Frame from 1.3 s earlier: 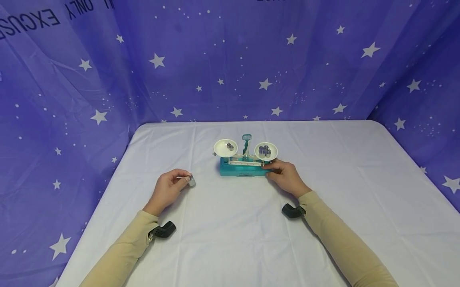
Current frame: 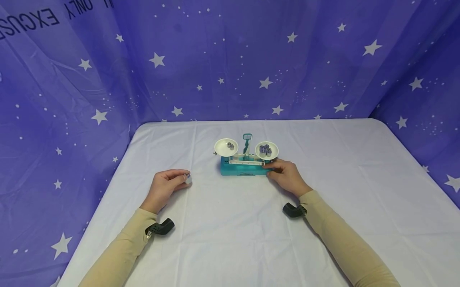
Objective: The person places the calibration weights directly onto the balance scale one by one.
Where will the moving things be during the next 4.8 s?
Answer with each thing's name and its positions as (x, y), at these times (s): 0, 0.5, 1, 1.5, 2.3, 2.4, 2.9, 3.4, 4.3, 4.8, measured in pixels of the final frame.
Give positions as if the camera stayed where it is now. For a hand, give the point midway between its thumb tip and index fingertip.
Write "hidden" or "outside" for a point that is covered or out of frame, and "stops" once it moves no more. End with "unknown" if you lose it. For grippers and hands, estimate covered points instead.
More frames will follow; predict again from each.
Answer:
large silver calibration weight: (188, 179) (189, 175) (192, 170) (192, 170) (202, 153) (206, 150) (222, 148) stops
left hand: (186, 176) (188, 172) (191, 167) (190, 165) (202, 148) (206, 146) (222, 139) stops

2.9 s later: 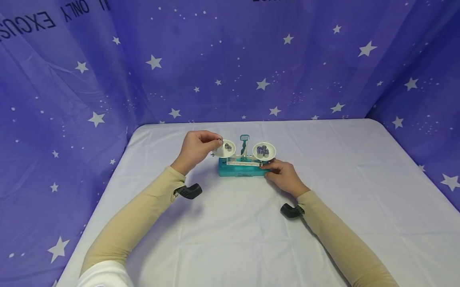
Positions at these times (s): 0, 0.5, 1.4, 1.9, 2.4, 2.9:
left hand: (220, 141) (222, 141) (223, 142) (220, 141) (207, 143) (204, 149)

